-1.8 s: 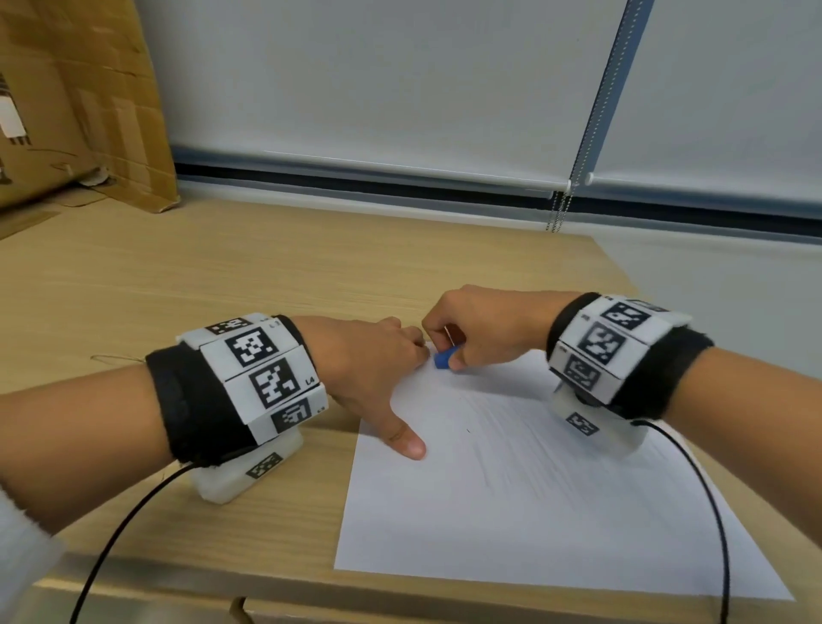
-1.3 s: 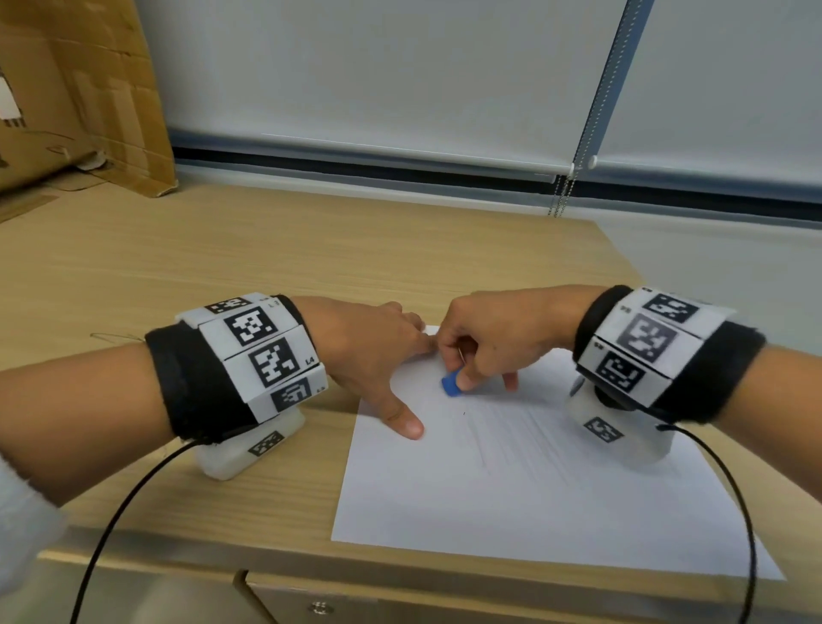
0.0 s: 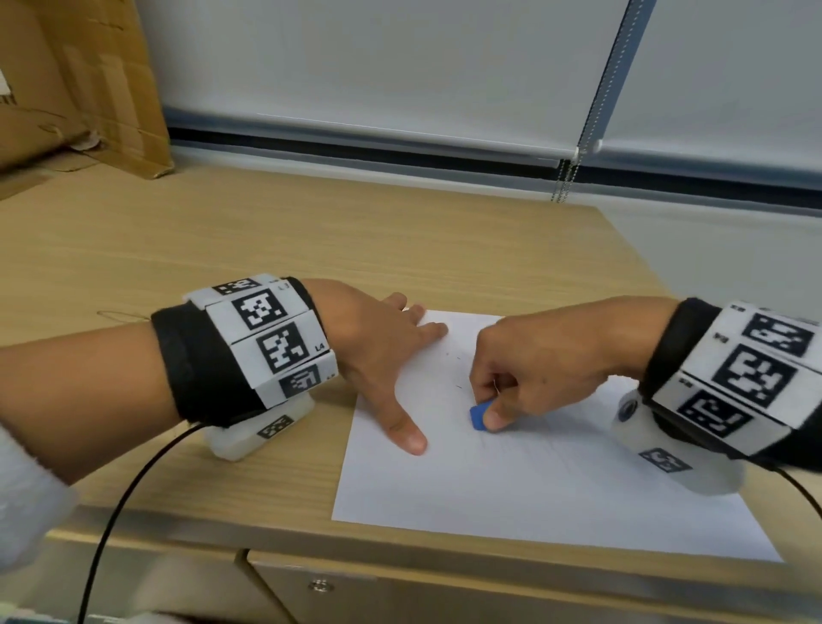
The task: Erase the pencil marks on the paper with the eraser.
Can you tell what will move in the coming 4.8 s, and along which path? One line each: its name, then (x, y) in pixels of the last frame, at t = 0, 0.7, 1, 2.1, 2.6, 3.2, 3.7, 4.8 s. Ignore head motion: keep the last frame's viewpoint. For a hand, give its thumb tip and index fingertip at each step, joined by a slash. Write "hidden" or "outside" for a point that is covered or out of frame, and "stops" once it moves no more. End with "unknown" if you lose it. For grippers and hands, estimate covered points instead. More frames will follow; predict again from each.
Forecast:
small blue eraser: (480, 416) (476, 414) (474, 437) (449, 326) (460, 346) (467, 393) (468, 393) (454, 326)
left hand: (414, 449)/(440, 322) (417, 449)/(434, 317) (416, 444)/(426, 312) (413, 445)/(427, 315) (416, 448)/(427, 317) (412, 449)/(434, 316) stops
right hand: (475, 418)/(505, 414) (469, 421)/(511, 417) (473, 439)/(512, 431) (449, 331)/(481, 330) (460, 347)/(487, 347) (464, 393)/(504, 381) (463, 400)/(512, 394) (444, 331)/(481, 330)

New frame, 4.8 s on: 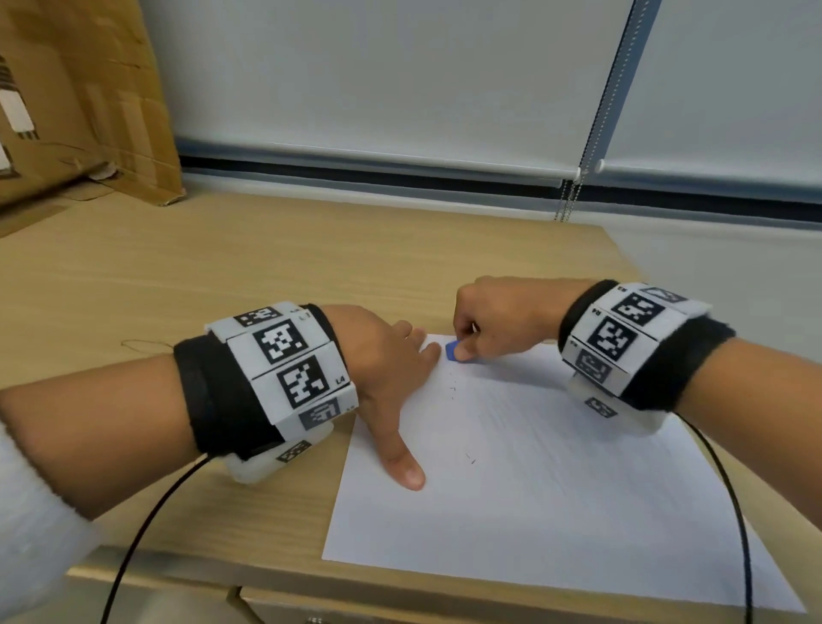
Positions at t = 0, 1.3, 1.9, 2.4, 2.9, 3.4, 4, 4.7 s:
small blue eraser: (453, 351) (491, 436) (478, 443) (503, 463) (506, 449) (509, 476) (497, 415) (450, 362)
right hand: (444, 355)/(481, 356) (485, 447)/(532, 438) (474, 450)/(521, 444) (503, 469)/(536, 457) (508, 455)/(545, 442) (509, 486)/(543, 470) (498, 417)/(529, 412) (449, 361)/(486, 366)

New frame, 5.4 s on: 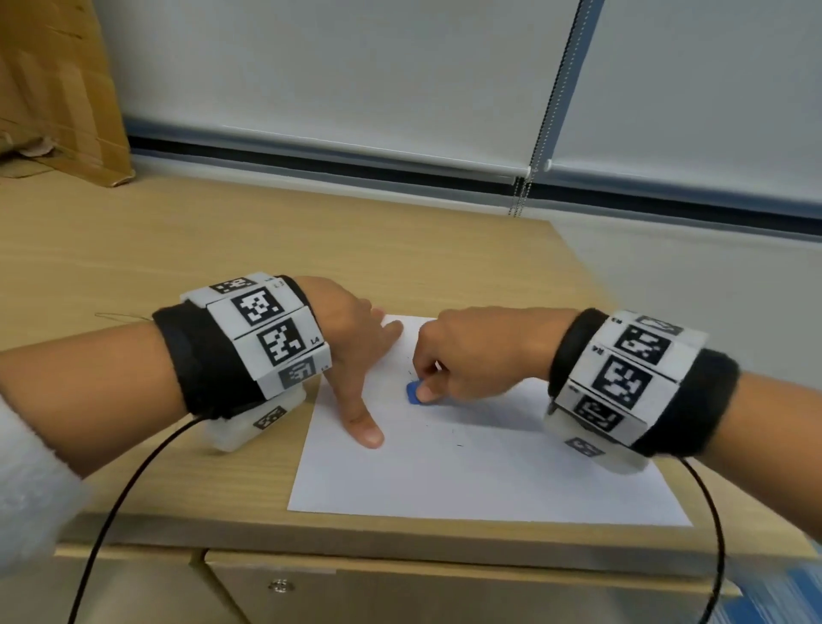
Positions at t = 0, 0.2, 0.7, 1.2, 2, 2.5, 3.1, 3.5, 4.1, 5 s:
small blue eraser: (416, 392) (422, 423) (503, 419) (544, 459) (553, 459) (553, 458) (547, 457) (511, 363) (442, 359) (442, 347)
left hand: (369, 440)/(395, 320) (369, 441)/(394, 321) (368, 442)/(389, 328) (416, 465)/(444, 362) (426, 400)/(398, 329) (409, 369)/(378, 309) (400, 400)/(380, 322) (404, 419)/(389, 331) (398, 420)/(407, 325) (398, 422)/(421, 325)
right hand: (411, 394)/(453, 394) (415, 421)/(456, 421) (492, 422)/(510, 421) (547, 462)/(512, 408) (569, 480)/(517, 410) (567, 477)/(515, 422) (548, 465)/(516, 410) (499, 370)/(509, 369) (438, 356)/(439, 353) (437, 349)/(443, 346)

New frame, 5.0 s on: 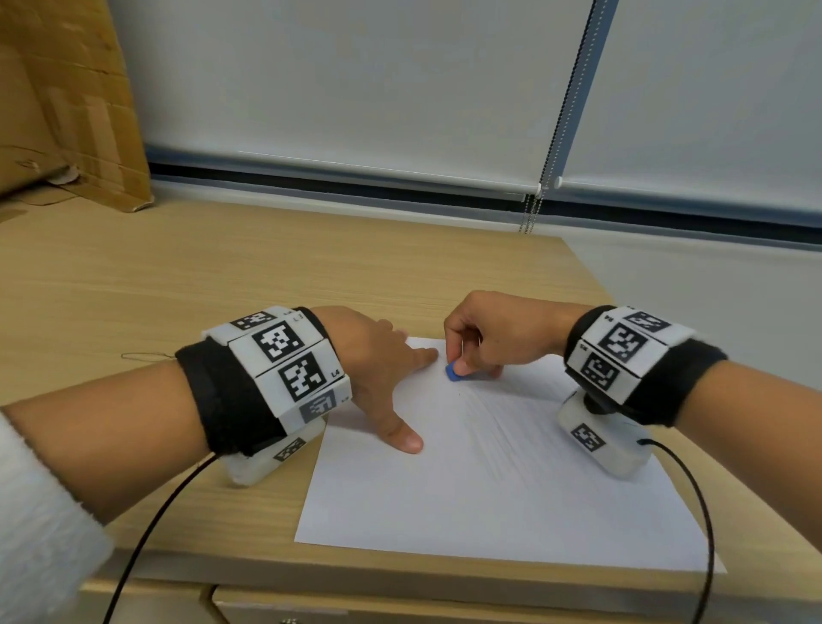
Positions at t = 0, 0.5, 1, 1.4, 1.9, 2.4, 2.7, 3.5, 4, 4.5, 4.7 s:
small blue eraser: (455, 371) (465, 403) (468, 419) (465, 419) (483, 468) (475, 423) (460, 375) (470, 405) (455, 357) (472, 384) (466, 368)
right hand: (450, 373)/(455, 369) (465, 405)/(467, 399) (467, 414)/(465, 410) (469, 427)/(467, 417) (483, 465)/(482, 459) (477, 426)/(475, 419) (459, 378)/(463, 373) (470, 401)/(468, 397) (455, 358)/(457, 355) (476, 378)/(473, 375) (469, 368)/(470, 364)

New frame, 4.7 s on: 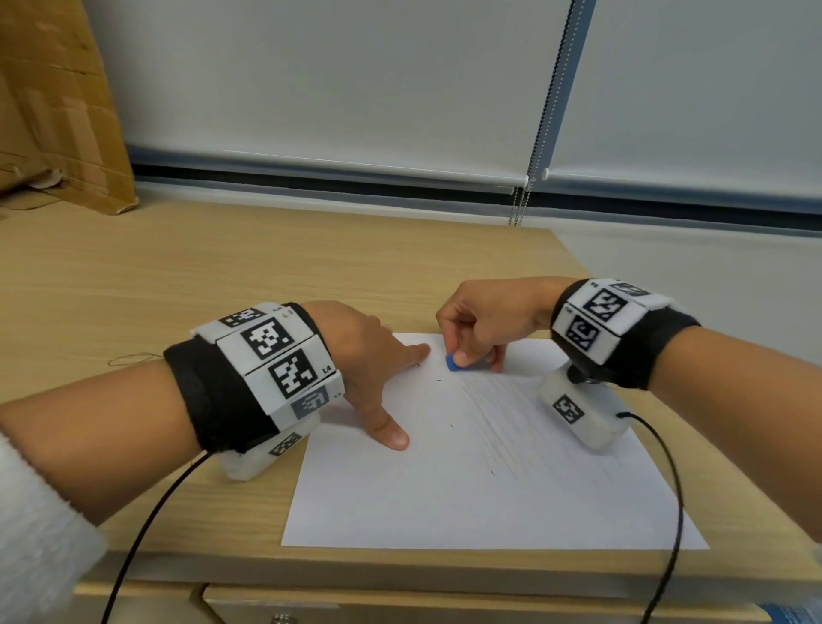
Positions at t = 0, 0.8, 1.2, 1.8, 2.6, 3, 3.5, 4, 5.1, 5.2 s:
small blue eraser: (455, 362) (476, 409) (461, 394) (491, 459) (494, 453) (478, 413) (476, 416) (479, 399) (498, 448) (517, 474)
right hand: (457, 361)/(458, 357) (479, 405)/(477, 400) (464, 399)/(467, 393) (491, 453)/(492, 446) (502, 448)/(498, 442) (482, 410)/(485, 403) (477, 415)/(479, 409) (482, 407)/(484, 401) (493, 450)/(499, 441) (508, 473)/(514, 465)

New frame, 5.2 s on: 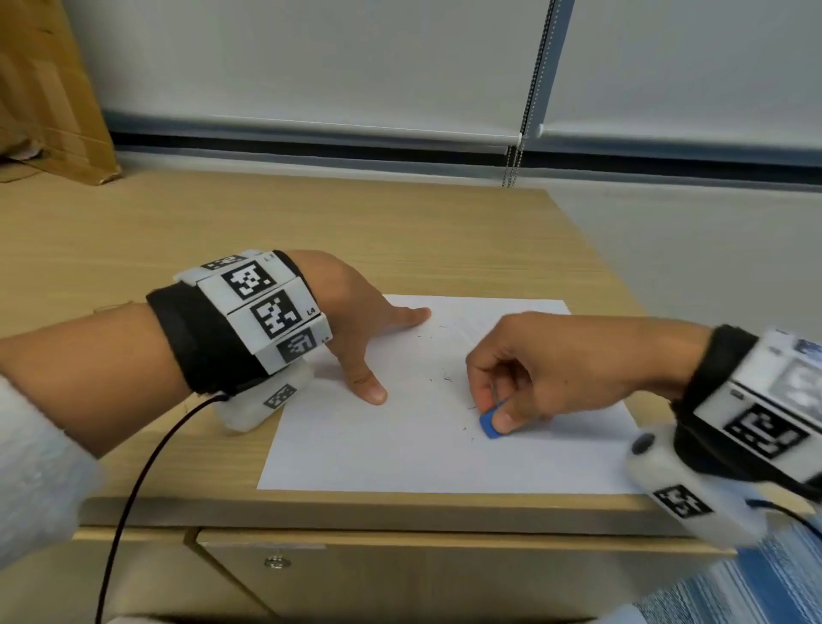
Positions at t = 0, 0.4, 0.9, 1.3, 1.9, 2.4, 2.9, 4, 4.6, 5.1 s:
small blue eraser: (492, 422) (578, 441) (580, 440) (583, 439) (584, 440) (584, 439) (583, 439) (501, 322) (447, 329) (456, 311)
left hand: (377, 393)/(424, 300) (380, 401)/(405, 311) (486, 543)/(517, 423) (515, 479)/(515, 374) (482, 445)/(489, 362) (464, 460)/(478, 365) (464, 379)/(452, 308) (397, 400)/(417, 311) (404, 410)/(428, 310) (402, 408)/(426, 310)
right hand: (483, 421)/(490, 414) (555, 448)/(554, 436) (555, 447)/(559, 439) (557, 448)/(555, 434) (557, 458)/(566, 449) (558, 455)/(566, 446) (554, 452)/(565, 445) (499, 326)/(496, 322) (455, 327)/(448, 326) (461, 310)/(457, 308)

